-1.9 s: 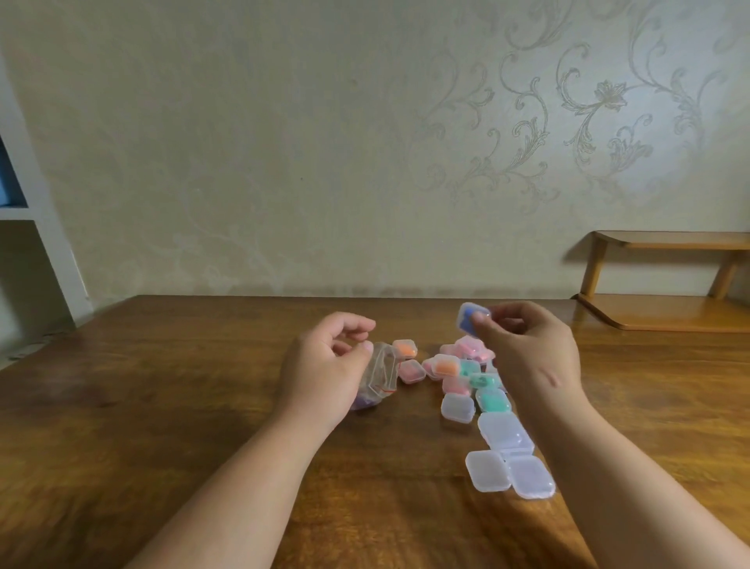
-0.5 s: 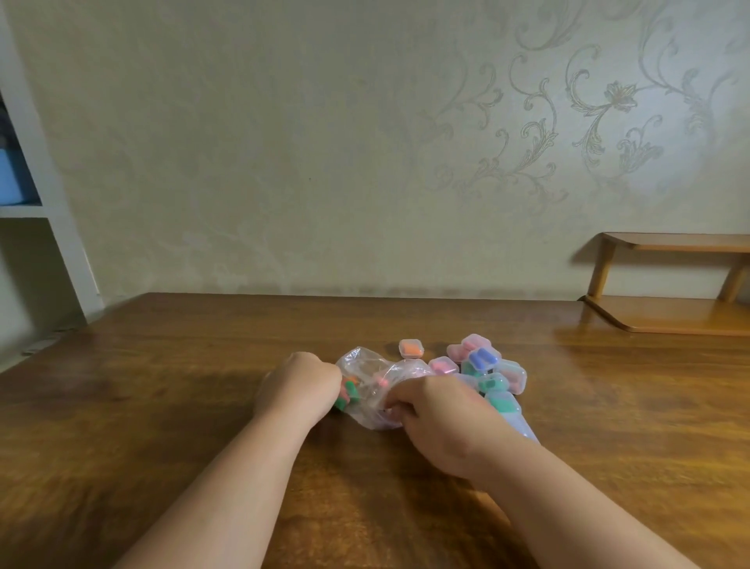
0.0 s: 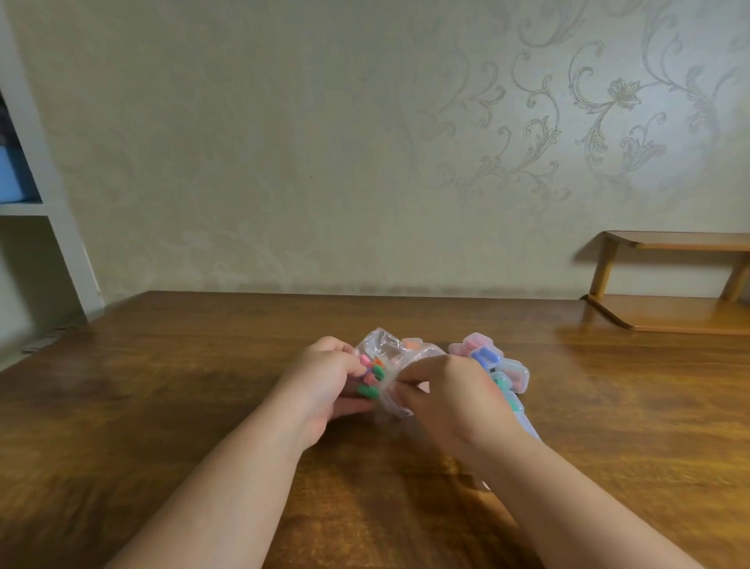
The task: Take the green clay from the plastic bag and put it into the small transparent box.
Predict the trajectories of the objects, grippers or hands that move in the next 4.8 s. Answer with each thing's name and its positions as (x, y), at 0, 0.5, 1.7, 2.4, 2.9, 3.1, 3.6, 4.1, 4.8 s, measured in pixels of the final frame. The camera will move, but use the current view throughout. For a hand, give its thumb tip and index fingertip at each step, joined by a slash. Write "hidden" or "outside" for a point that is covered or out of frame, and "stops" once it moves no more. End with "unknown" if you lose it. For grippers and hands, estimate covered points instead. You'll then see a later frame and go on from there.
clear plastic bag: (393, 370) (395, 371) (404, 363) (402, 368) (403, 371) (405, 373) (404, 373) (401, 368) (373, 369)
green clay pieces: (371, 385) (382, 384) (390, 376) (393, 377) (400, 379) (402, 382) (406, 380) (424, 379) (441, 349)
left hand: (362, 373)/(367, 359) (371, 397)/(382, 357) (381, 389)/(385, 356) (383, 377)/(382, 358) (383, 394)/(384, 358) (380, 385)/(386, 361) (382, 386)/(383, 360) (367, 384)/(371, 358) (328, 382)/(332, 365)
right hand: (395, 380)/(390, 388) (420, 363)/(425, 396) (425, 372)/(418, 375) (398, 389)/(396, 367) (397, 389)/(405, 376) (400, 393)/(404, 380) (400, 392)/(400, 385) (407, 385)/(410, 376) (428, 352)/(429, 345)

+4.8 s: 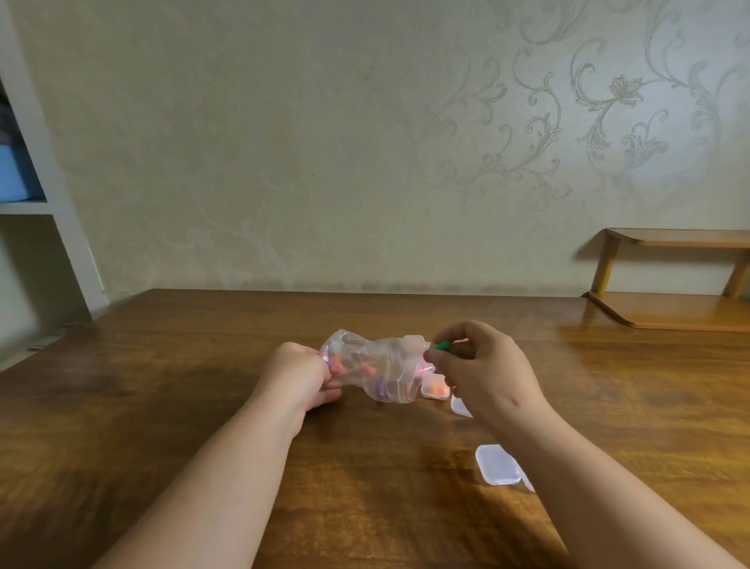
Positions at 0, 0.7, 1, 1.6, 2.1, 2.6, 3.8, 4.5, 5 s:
clear plastic bag: (375, 366) (390, 387) stops
green clay pieces: (442, 346) (429, 347) (423, 348) (480, 356) (468, 387) (443, 350) (440, 347) (436, 347) (425, 374)
small transparent box: (461, 406) (461, 406) (461, 406) (461, 406) (459, 403) (420, 357) (402, 343) stops
left hand: (330, 379)/(334, 362) (369, 335)/(375, 323) (412, 355)/(410, 342) (405, 358)/(413, 355) (409, 359)/(413, 354) (403, 328)/(402, 337) (382, 339)/(396, 313) (398, 350)/(414, 320) (407, 361)/(407, 338)
right hand: (429, 348)/(430, 342) (436, 350)/(431, 338) (430, 349)/(424, 340) (469, 364)/(454, 356) (447, 418)/(459, 375) (405, 368)/(416, 337) (424, 342)/(417, 340) (420, 342)/(417, 340) (415, 351)/(409, 366)

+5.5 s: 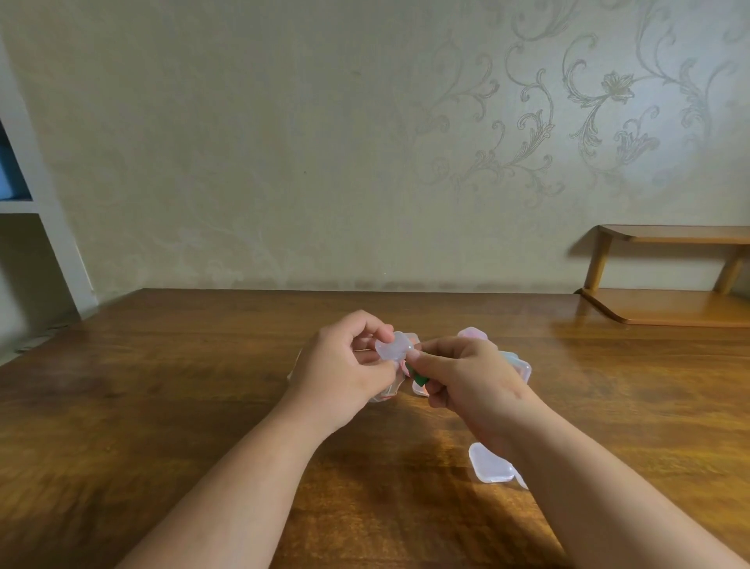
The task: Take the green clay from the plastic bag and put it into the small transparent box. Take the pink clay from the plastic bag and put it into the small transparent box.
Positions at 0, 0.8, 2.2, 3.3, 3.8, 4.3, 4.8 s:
green clay pieces: (420, 377) (423, 380) (417, 343) (412, 352) (410, 347) (462, 325) (459, 392)
small transparent box: (394, 347) (399, 354) (391, 351) (395, 351) (410, 346) (462, 324) (459, 391)
left hand: (406, 365)/(395, 337) (407, 372)/(401, 343) (409, 368)/(399, 332) (413, 380)/(399, 310) (401, 350)/(410, 322) (368, 313)/(376, 311) (360, 323)/(375, 341)
right hand: (407, 350)/(399, 358) (410, 362)/(405, 369) (422, 334)/(424, 331) (420, 338)/(433, 327) (431, 320)/(418, 331) (468, 303)/(473, 310) (450, 348)/(452, 347)

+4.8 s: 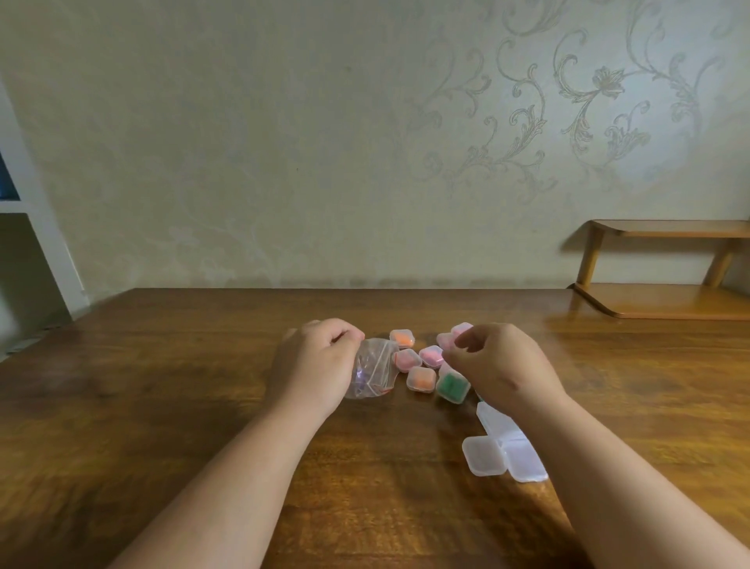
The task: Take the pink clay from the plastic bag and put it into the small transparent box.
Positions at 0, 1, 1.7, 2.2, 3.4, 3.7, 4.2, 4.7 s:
clear plastic bag: (370, 368) (358, 393) (383, 363) (389, 354) (388, 349) (387, 349) (386, 360) (390, 360)
left hand: (353, 320)/(368, 337) (326, 367)/(333, 377) (350, 384)/(369, 350) (364, 366)/(368, 341) (358, 356)/(366, 338) (358, 357)/(365, 339) (371, 346)/(370, 336) (379, 364)/(374, 343)
right hand: (443, 343)/(446, 343) (386, 398)/(361, 395) (402, 366)/(400, 375) (410, 365)/(407, 363) (410, 338)/(404, 362) (406, 351)/(390, 359) (401, 371)/(389, 379) (390, 385)/(392, 380)

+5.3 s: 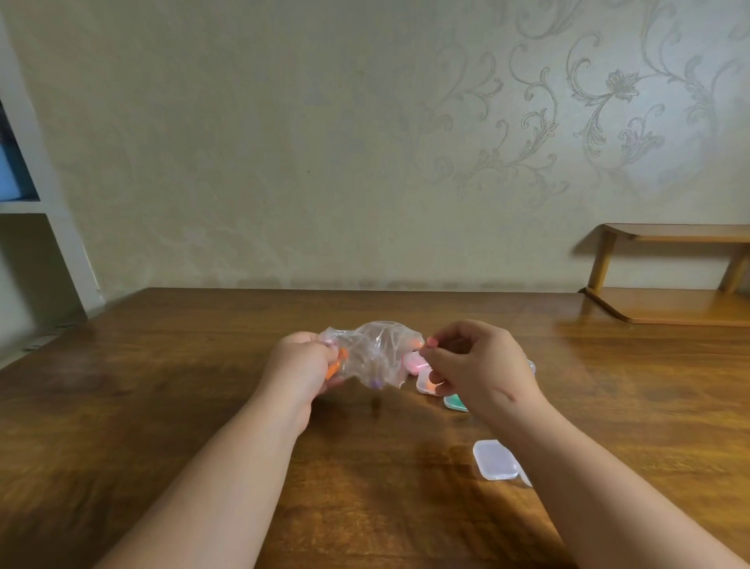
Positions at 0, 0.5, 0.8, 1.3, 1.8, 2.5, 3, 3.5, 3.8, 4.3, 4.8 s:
clear plastic bag: (371, 354) (364, 365) (400, 391) stops
pink clay pieces: (431, 343) (440, 344) (426, 345) (413, 347) (412, 353) (406, 350) (407, 350) (401, 342) (390, 335) (397, 336) (397, 338)
small transparent box: (495, 460) (495, 460) (495, 460) (495, 460) (495, 460) (495, 460) (504, 450) (445, 367) (432, 351) stops
left hand: (334, 349)/(337, 343) (312, 344)/(302, 318) (376, 326)/(383, 313) (407, 347)/(411, 343) (416, 358)/(403, 356) (412, 355)/(399, 353) (412, 356)/(399, 353) (403, 348)/(402, 307) (393, 339)/(404, 327) (397, 342)/(405, 309) (399, 340)/(410, 331)
right hand: (426, 340)/(425, 345) (435, 340)/(434, 338) (424, 348)/(423, 346) (417, 353)/(416, 349) (426, 359)/(419, 350) (446, 436)/(436, 415) (456, 439)/(456, 416) (424, 353)/(436, 348) (434, 339)/(426, 328) (430, 340)/(428, 325) (427, 341)/(427, 325)

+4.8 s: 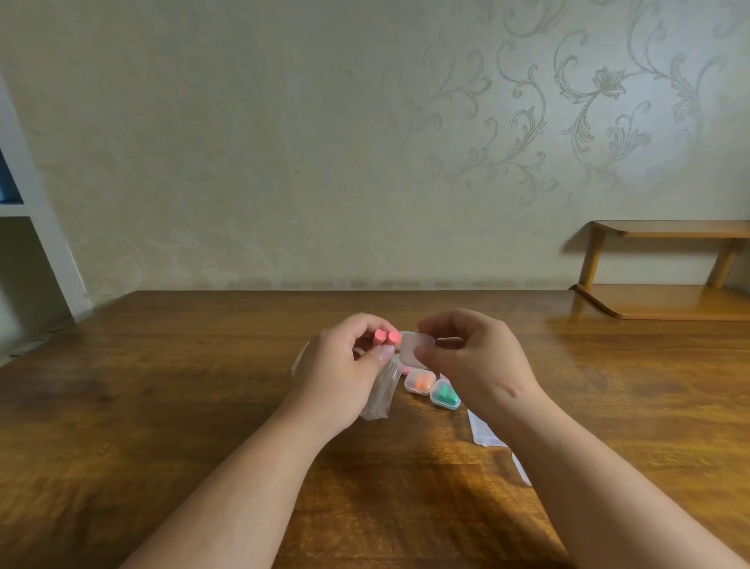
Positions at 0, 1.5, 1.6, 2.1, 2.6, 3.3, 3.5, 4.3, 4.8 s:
pink clay pieces: (387, 338) (394, 346) (396, 346) (441, 320) (432, 329) (417, 339) (418, 340) hidden hidden
small transparent box: (416, 350) (377, 355) (377, 355) (383, 339) (386, 347) (389, 333) stops
left hand: (389, 340)/(399, 331) (406, 365)/(393, 357) (408, 366)/(397, 353) (392, 345)/(377, 312) (390, 355)/(397, 339) (392, 358)/(380, 316) (395, 352)/(388, 313) (390, 352)/(385, 331) (390, 353)/(387, 336)
right hand: (417, 340)/(417, 325) (388, 348)/(389, 338) (388, 347)/(393, 340) (432, 320)/(436, 311) (427, 333)/(423, 320) (406, 346)/(402, 337) (405, 346)/(402, 338) (404, 341)/(396, 349) (400, 343)/(394, 345)

